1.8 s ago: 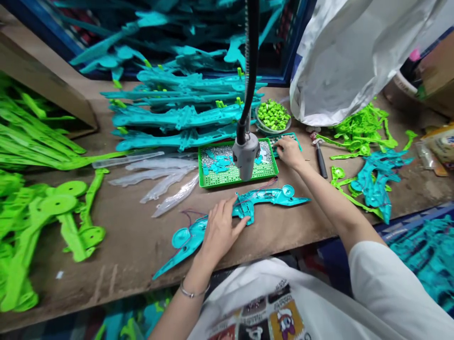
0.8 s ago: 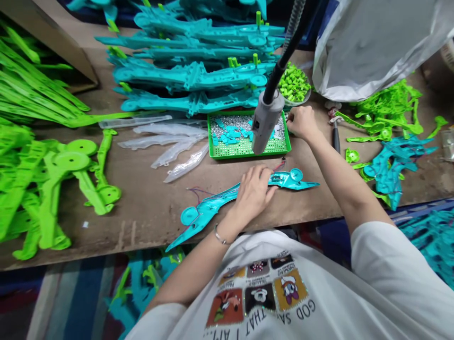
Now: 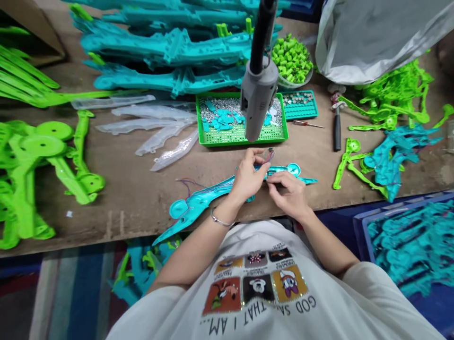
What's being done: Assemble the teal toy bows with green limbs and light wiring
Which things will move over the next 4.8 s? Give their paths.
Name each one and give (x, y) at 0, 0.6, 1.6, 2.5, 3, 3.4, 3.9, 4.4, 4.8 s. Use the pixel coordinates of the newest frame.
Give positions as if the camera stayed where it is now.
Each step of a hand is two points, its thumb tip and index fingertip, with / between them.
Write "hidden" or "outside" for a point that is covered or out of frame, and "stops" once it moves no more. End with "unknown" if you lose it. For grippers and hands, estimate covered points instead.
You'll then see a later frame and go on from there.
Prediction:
teal toy bow body: (248, 183) (247, 182) (252, 187) (249, 182) (248, 183) (250, 184) (246, 185) (240, 182) (237, 179)
left hand: (267, 164)/(263, 152) (264, 163)/(263, 150) (259, 199)/(256, 165) (254, 195)/(249, 161) (254, 196)/(248, 162) (256, 197)/(248, 162) (251, 196)/(245, 164) (251, 195)/(241, 161) (266, 166)/(261, 159)
right hand: (271, 184)/(265, 185) (276, 173)/(272, 173) (277, 173)/(272, 173) (280, 106)/(282, 102) (276, 172)/(273, 170) (274, 172)/(269, 170) (268, 180)/(262, 173) (270, 153)/(265, 152) (273, 161)/(273, 160)

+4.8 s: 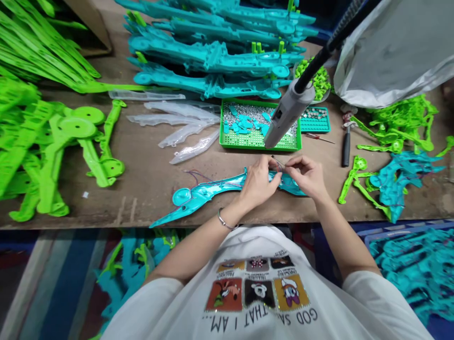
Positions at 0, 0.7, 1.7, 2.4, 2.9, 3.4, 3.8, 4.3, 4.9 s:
left hand: (279, 172)/(275, 166) (282, 171)/(282, 172) (284, 180)/(283, 177) (283, 180)/(282, 176) (284, 179)/(282, 175) (284, 180)/(282, 176) (280, 180)/(278, 166) (270, 206)/(267, 183) (222, 199)/(222, 184)
right hand: (286, 168)/(287, 168) (289, 178)/(289, 165) (287, 181)/(285, 175) (287, 179)/(288, 174) (287, 181)/(289, 176) (287, 180)/(289, 175) (285, 182)/(280, 179) (284, 177)/(281, 168) (288, 169)/(282, 162)

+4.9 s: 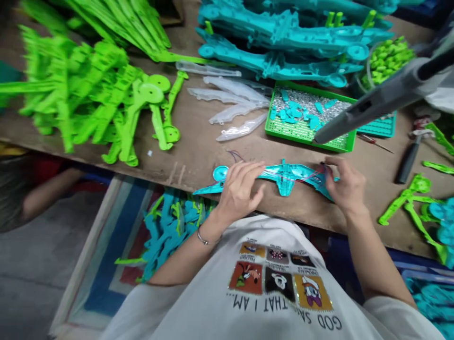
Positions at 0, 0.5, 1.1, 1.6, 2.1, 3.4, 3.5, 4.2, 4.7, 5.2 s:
teal toy bow body: (284, 177) (276, 177) (276, 166) (285, 165) stops
thin red and blue LED wire: (236, 156) (238, 156) (256, 152) (331, 159) (316, 180) (315, 193) (316, 192) (294, 179) (310, 166) (306, 169)
left hand: (257, 185)/(260, 170) (231, 178)/(227, 175) (229, 175)/(229, 176) (217, 169)/(214, 166) (233, 192)/(237, 188) (291, 181)/(283, 172) (293, 183)/(286, 169) (279, 179)/(279, 165) (278, 175)/(279, 149) (271, 168)/(280, 146)
right hand: (328, 170)/(324, 161) (247, 160)/(249, 156) (263, 157)/(269, 147) outside (419, 201)/(437, 198) (285, 193)/(288, 193) (284, 195)/(290, 187) (305, 181)/(299, 179) (315, 166)/(314, 173) (302, 169)/(305, 177)

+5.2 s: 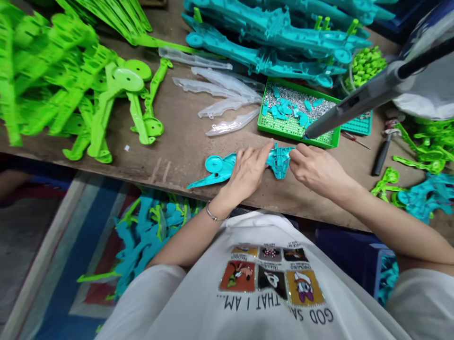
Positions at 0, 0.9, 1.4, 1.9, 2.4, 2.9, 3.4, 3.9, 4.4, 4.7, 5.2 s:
teal toy bow body: (279, 161) (279, 165) (279, 164) (280, 166) (279, 167) (278, 168) (281, 168) (276, 170) stops
thin red and blue LED wire: (298, 164) (292, 167) (292, 168) (292, 171) (293, 169) (289, 170) (290, 170) (283, 171) (277, 169) (275, 170) (265, 168)
left hand: (264, 163)/(274, 141) (268, 167)/(276, 146) (273, 167)/(266, 169) (278, 161)/(270, 165) (277, 162)/(270, 166) (277, 164)/(270, 166) (278, 164)/(271, 166) (267, 171)/(266, 170) (267, 166)/(265, 167) (261, 161)/(262, 165) (251, 163)/(255, 165)
right hand: (295, 163)/(297, 171) (297, 165)/(289, 166) (298, 168)/(293, 169) (302, 172)/(294, 173) (302, 170)/(294, 170) (298, 169)/(292, 171) (294, 170)/(291, 172) (290, 171)/(286, 173) (285, 172)/(280, 172) (284, 177)/(279, 168) (294, 181)/(288, 177)

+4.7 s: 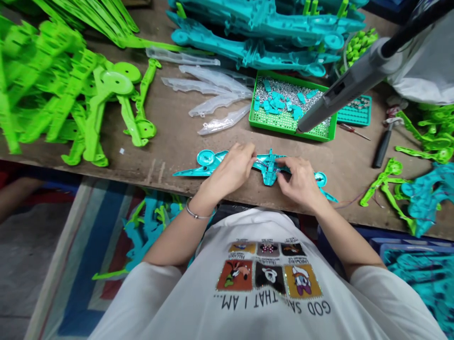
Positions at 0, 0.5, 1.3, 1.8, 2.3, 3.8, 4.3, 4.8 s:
teal toy bow body: (270, 167) (268, 164) (270, 167) (270, 169) (270, 170) (280, 169) (282, 169) (278, 167)
thin red and blue LED wire: (270, 166) (259, 165) (257, 168) (257, 170) (256, 169) (229, 151) (202, 147) (232, 155)
left hand: (254, 158)/(256, 162) (244, 161)/(248, 162) (249, 170)/(250, 168) stops
right hand: (279, 174)/(274, 165) (289, 177)/(283, 173) (278, 170)/(277, 161) (278, 172)/(277, 163) (279, 173)/(276, 163) (295, 171)/(296, 174) (302, 172)/(301, 171) (239, 169)/(233, 154)

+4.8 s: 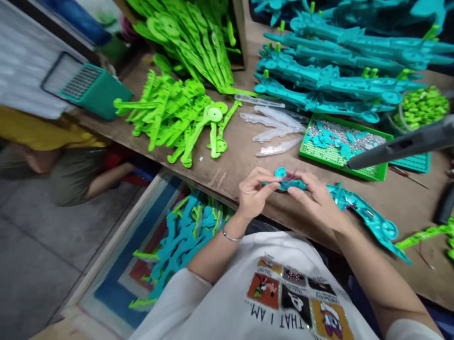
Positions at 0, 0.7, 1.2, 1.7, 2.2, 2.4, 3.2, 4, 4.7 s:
thin red and blue LED wire: (287, 178) (301, 171) (302, 172) (304, 172) (306, 174) (311, 176) (312, 177) (313, 180) (285, 175)
green bow limb with round hub: (226, 125) (226, 125) (226, 125) (225, 130) (253, 164) (258, 174) (263, 176) (264, 178) (260, 181)
green bow limb with smooth disc: (197, 130) (197, 129) (183, 129) stops
left hand: (277, 183)/(277, 181) (218, 137)/(217, 130) (202, 136)/(206, 131) (230, 138)/(227, 132) (263, 162)/(257, 161) (270, 173)/(257, 164) (270, 173)/(239, 153) (276, 198)/(269, 175) (279, 191)/(278, 188)
right hand: (291, 191)/(287, 177) (309, 169)/(309, 174) (306, 174)/(305, 177) (306, 172)/(306, 174) (300, 177)/(301, 182) (304, 180)/(304, 184) (305, 180)/(305, 184) (306, 182)/(305, 186) (284, 185)/(286, 189)

